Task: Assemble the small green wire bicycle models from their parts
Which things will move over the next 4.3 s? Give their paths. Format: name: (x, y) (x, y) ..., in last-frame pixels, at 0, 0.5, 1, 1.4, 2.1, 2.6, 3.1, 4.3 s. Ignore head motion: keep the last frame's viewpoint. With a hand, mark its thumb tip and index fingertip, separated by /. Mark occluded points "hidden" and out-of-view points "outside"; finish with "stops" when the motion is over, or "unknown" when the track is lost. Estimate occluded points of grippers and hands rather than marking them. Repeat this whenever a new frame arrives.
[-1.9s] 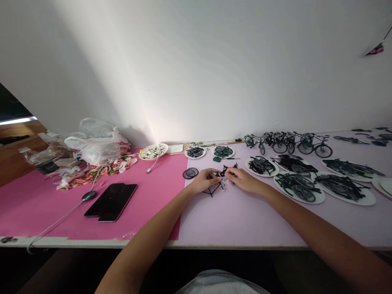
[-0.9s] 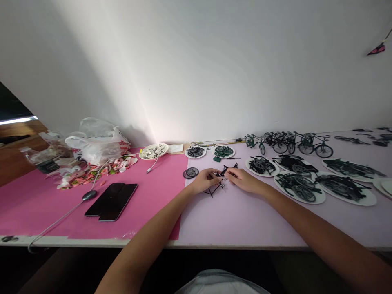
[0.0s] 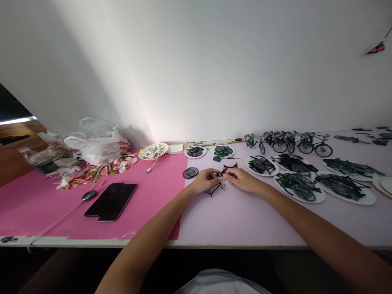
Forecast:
right hand: (223, 175)/(228, 181) (224, 175)/(227, 181) (224, 175)/(226, 181) (224, 176)/(226, 181) (224, 176)/(227, 181) (224, 178)/(226, 184) (224, 175)/(226, 179) (226, 169)/(225, 168)

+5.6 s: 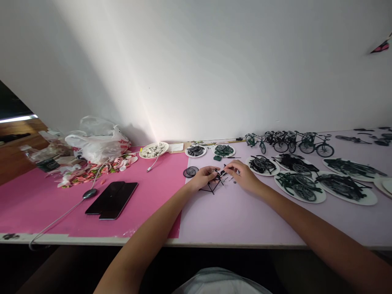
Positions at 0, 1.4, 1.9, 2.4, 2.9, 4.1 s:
right hand: (226, 169)/(225, 171) (226, 170)/(225, 171) (226, 173)/(224, 174) (225, 172)/(232, 181) (225, 171)/(232, 180) (222, 177)/(221, 179)

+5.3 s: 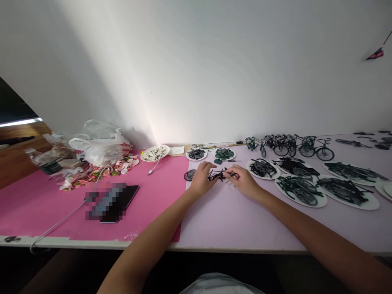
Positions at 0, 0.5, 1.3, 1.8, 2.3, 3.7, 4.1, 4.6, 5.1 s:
miniature bicycle frame: (214, 176) (215, 175) (215, 174) (213, 169) (195, 160) (200, 166) (214, 172) (211, 167) (216, 168)
miniature spoked wheel: (193, 174) (193, 174) (193, 174) (193, 174) (193, 174) (204, 172) (218, 178) (223, 175) (226, 172)
small screwdriver: (234, 175) (234, 173) (235, 174) (237, 173) (237, 170) (236, 174) (233, 176) (236, 172) (238, 167)
left hand: (217, 177)/(218, 168) (215, 177)/(212, 172) (225, 180)/(223, 176) (219, 173)/(217, 175) (203, 165)/(200, 166) (206, 170)/(204, 163) (225, 178)/(219, 170) (218, 168)/(216, 170) (223, 173)/(220, 175)
right hand: (224, 174)/(225, 177) (225, 173)/(226, 175) (228, 172)/(225, 172) (229, 170)/(228, 177) (230, 169)/(228, 178) (228, 171)/(225, 176) (224, 176)/(224, 179) (228, 170)/(228, 173) (231, 167)/(231, 169)

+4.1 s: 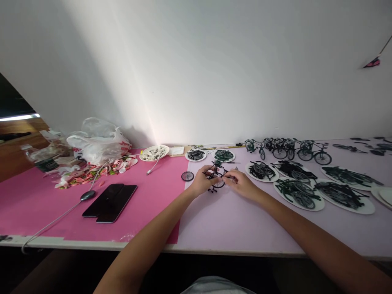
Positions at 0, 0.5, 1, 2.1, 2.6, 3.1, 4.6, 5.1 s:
miniature bicycle frame: (214, 173) (211, 169) (216, 170) (204, 165) (200, 163) (201, 164) (206, 168) (209, 169)
miniature spoked wheel: (218, 180) (223, 176) (226, 173) (214, 166) (210, 164) (210, 164) (216, 169) (217, 171)
small screwdriver: (233, 178) (235, 174) (238, 169) hidden hidden hidden (238, 172) (238, 174)
left hand: (225, 179)/(218, 172) (218, 169)/(216, 171) (222, 174)/(219, 177) (212, 168)/(210, 170) (209, 165)/(206, 166) (210, 167)/(206, 167) (215, 171)/(211, 173) (216, 173)/(211, 175)
right hand: (223, 178)/(223, 181) (227, 172)/(227, 175) (230, 168)/(230, 171) unknown

